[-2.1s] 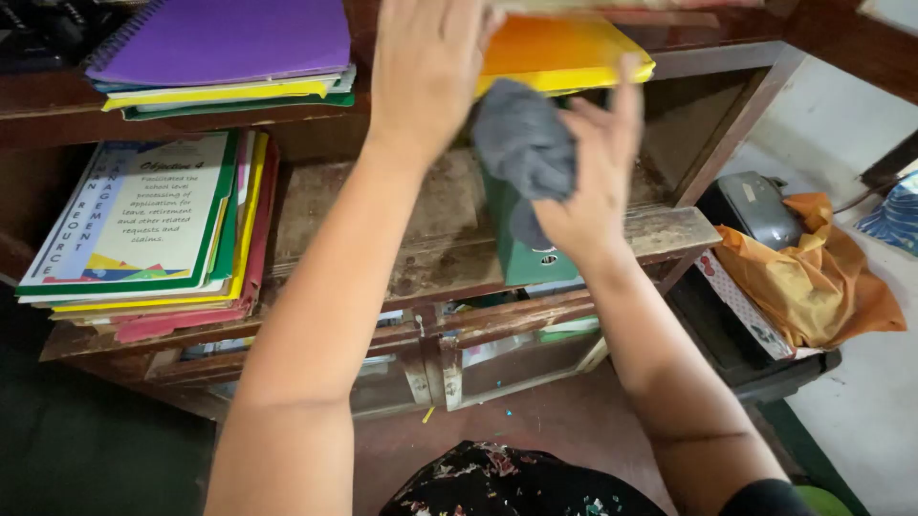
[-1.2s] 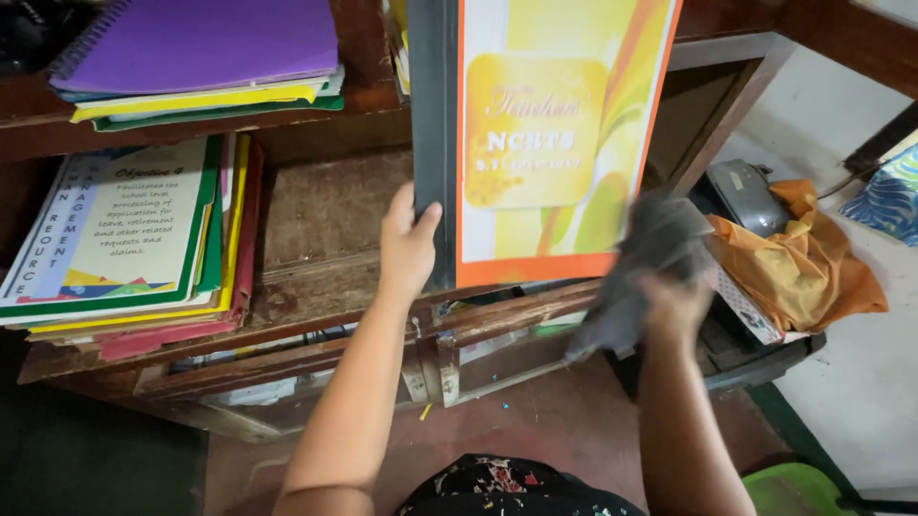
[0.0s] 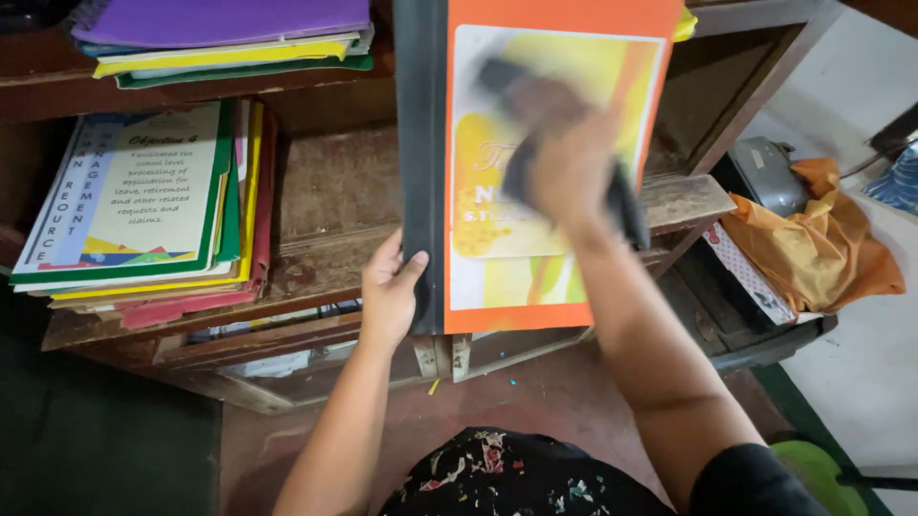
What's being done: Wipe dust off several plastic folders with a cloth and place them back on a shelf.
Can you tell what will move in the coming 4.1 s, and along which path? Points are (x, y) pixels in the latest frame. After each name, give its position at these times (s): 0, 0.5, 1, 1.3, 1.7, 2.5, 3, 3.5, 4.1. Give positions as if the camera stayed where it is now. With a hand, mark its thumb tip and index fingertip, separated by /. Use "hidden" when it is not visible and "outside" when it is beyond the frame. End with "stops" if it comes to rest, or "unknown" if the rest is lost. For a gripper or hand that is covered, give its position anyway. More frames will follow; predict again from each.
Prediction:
gray cloth: (552, 136) (467, 86) (467, 213) (520, 98) (461, 275) (667, 187) (843, 190) (585, 222) (627, 162)
orange NCBTS folder with black spine: (534, 158) (576, 160) (556, 135) (594, 154) (494, 98) (555, 105) (731, 78) (662, 81) (505, 113)
left hand: (424, 252)/(418, 218) (435, 256)/(427, 225) (426, 237)/(419, 206) (442, 241)/(434, 206) (398, 215)/(386, 178) (410, 200)/(385, 142) (640, 138)/(668, 63) (609, 176)/(643, 69) (440, 149)/(418, 138)
right hand: (541, 138)/(517, 108) (483, 99)/(496, 55) (434, 199)/(444, 174) (527, 137)/(505, 68) (474, 287)/(438, 274) (653, 204)/(724, 144) (831, 247)/outside (604, 249)/(629, 210) (591, 179)/(710, 128)

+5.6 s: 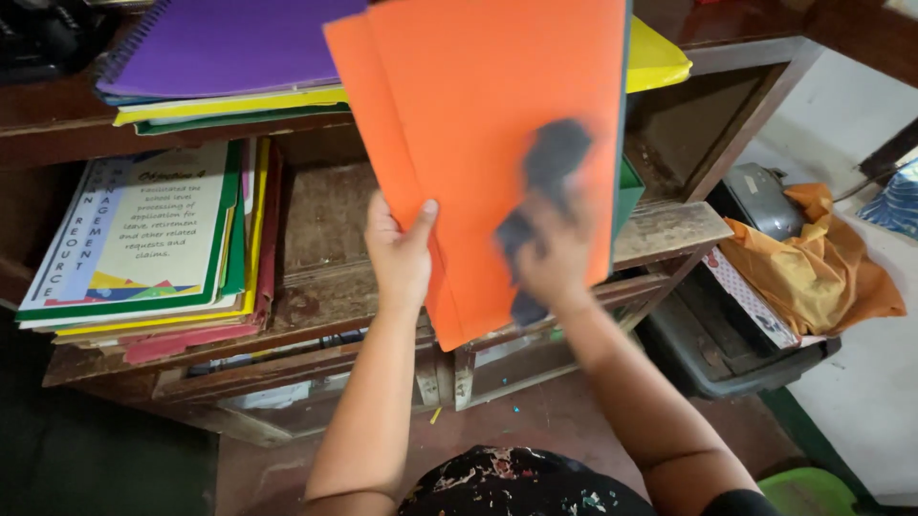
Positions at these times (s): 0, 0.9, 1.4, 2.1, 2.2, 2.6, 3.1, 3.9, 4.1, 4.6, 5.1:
gray cloth: (545, 193) (567, 193) (575, 202) (491, 193) (481, 205) (590, 184) (757, 127) (871, 146) (661, 184) (680, 188) (570, 245)
orange NCBTS folder with black spine: (495, 158) (502, 155) (514, 163) (512, 152) (503, 157) (575, 108) (666, 166) (585, 135) (574, 132) (539, 166) (453, 216)
left hand: (435, 204)/(416, 194) (435, 196)/(441, 185) (449, 196)/(454, 185) (459, 204)/(442, 184) (456, 206)/(433, 186) (499, 223)/(503, 208) (613, 173)/(632, 108) (456, 189)/(446, 169) (454, 200)/(442, 181) (435, 246)/(417, 231) (371, 303)/(351, 295)
right hand: (529, 237)/(522, 202) (518, 252)/(560, 173) (531, 265)/(571, 196) (477, 256)/(476, 213) (479, 262)/(476, 227) (486, 267)/(561, 186) (715, 149)/(785, 51) (848, 174)/(865, 137) (628, 259)/(637, 217) (638, 230)/(729, 179) (548, 288)/(588, 220)

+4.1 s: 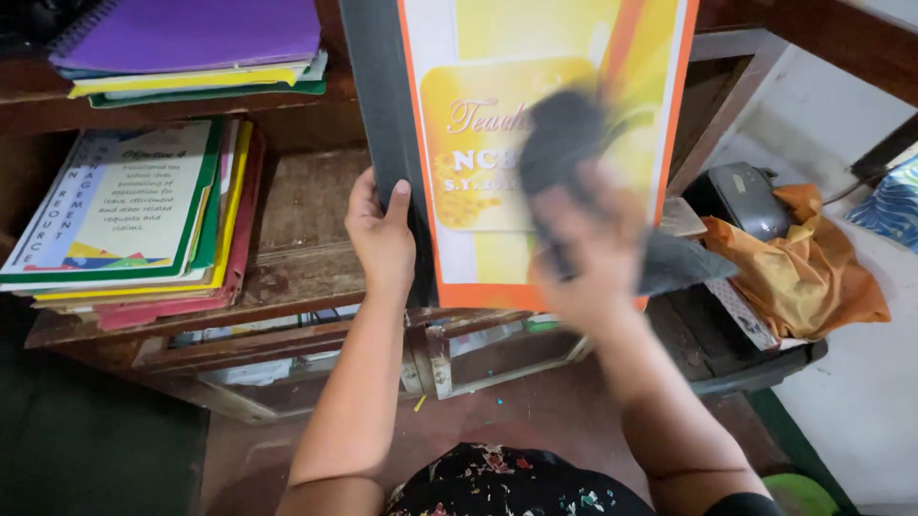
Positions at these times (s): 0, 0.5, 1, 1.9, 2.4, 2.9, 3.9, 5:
gray cloth: (581, 172) (615, 181) (517, 235) (404, 270) (303, 264) (221, 231) (83, 239) (247, 269)
orange NCBTS folder with black spine: (516, 122) (485, 155) (407, 202) (326, 245) (232, 238) (152, 216) (113, 202) (118, 205)
left hand: (399, 184)/(388, 164) (382, 228)/(363, 212) (325, 283)/(305, 273) (249, 292)/(198, 272) (166, 279)/(120, 251) (79, 231)/(51, 209) (76, 235)/(73, 202) (195, 303)/(171, 258)
right hand: (554, 246)/(555, 203) (577, 221)/(657, 172) (495, 276)/(536, 210) (389, 279)/(408, 220) (286, 262)/(310, 208) (198, 229)/(222, 178) (63, 307)/(80, 227) (286, 305)/(252, 282)

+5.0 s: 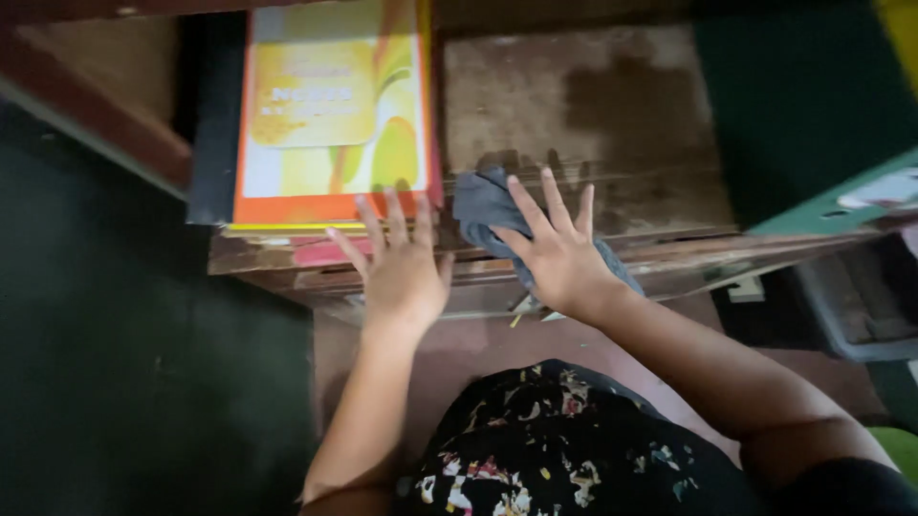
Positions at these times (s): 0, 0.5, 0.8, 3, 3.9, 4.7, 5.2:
gray cloth: (495, 215) (759, 231) outside (785, 255) outside (761, 284) outside
yellow plastic envelope folder: outside outside outside (867, 162) (769, 176) (823, 110) (859, 93)
left hand: (453, 257)/(421, 196) (734, 297)/(756, 203) outside (731, 266)/(745, 250) (679, 299)/(673, 274) (771, 235)/(761, 211) (851, 271)/(854, 219)
right hand: (538, 265)/(504, 233) (782, 333)/(757, 248) outside (806, 290)/(798, 290) outside (845, 313)/(843, 333) (917, 317)/outside

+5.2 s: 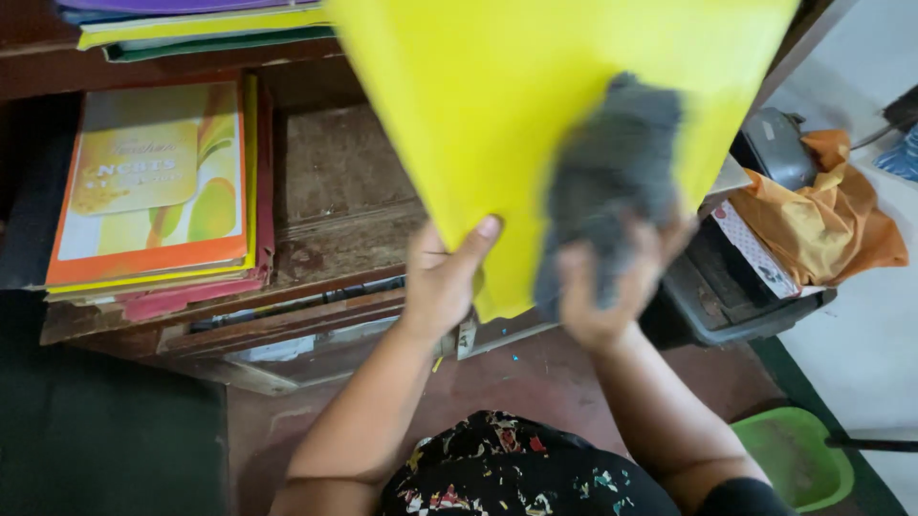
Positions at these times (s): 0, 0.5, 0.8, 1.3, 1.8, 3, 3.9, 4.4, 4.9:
gray cloth: (610, 179) outside (859, 237) (734, 163) (678, 120) (671, 166) (659, 179) (559, 231) (460, 216)
yellow plastic envelope folder: (552, 107) (768, 164) (687, 169) (541, 126) (519, 127) (531, 134) (513, 135) (428, 185) (377, 201)
left hand: (488, 233)/(490, 195) (600, 181)/(593, 88) (528, 173)/(496, 89) (461, 208)/(446, 181) (446, 204)/(430, 176) (458, 198)/(440, 169) (433, 215)/(415, 187) (382, 284)/(376, 280) (372, 259)/(292, 229)
right hand: (571, 261)/(637, 219) (799, 241)/(789, 162) (798, 238)/(803, 168) (645, 216)/(693, 201) (643, 143)/(681, 123) (644, 194)/(690, 178) (638, 201)/(687, 169) (538, 257)/(559, 225) (441, 257)/(460, 182)

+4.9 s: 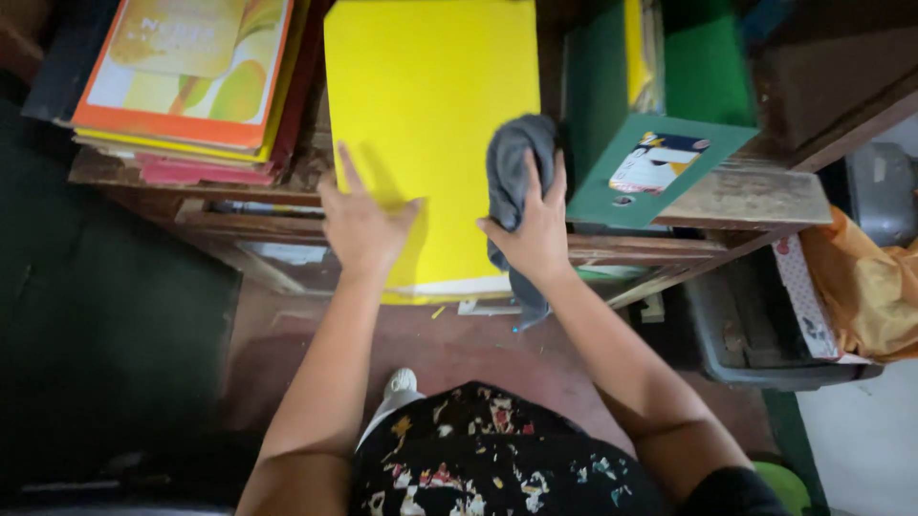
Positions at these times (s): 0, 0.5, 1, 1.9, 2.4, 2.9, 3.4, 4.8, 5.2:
gray cloth: (516, 186) (440, 167) (286, 84) (210, 50) (153, 72) (179, 84) (227, 111) outside (774, 249)
yellow plastic envelope folder: (433, 143) (369, 130) (233, 61) (190, 59) (153, 28) (166, 36) stops
purple folder with blue number 4 cover: hidden hidden hidden hidden hidden hidden hidden outside (706, 43)
left hand: (410, 204)/(337, 148) (331, 178)/(284, 120) (156, 87)/(139, 44) (127, 38)/(100, 12) (115, 81)/(119, 48) (183, 138)/(150, 92) (164, 132)/(133, 95) (669, 37)/(715, 13) (613, 221)/(663, 165)
right hand: (482, 224)/(529, 149) (418, 209)/(450, 144) (275, 128)/(298, 65) (217, 103)/(214, 56) (194, 147)/(153, 76) (192, 157)/(204, 106) (264, 159)/(245, 116) (864, 199)/outside (747, 208)/(775, 164)

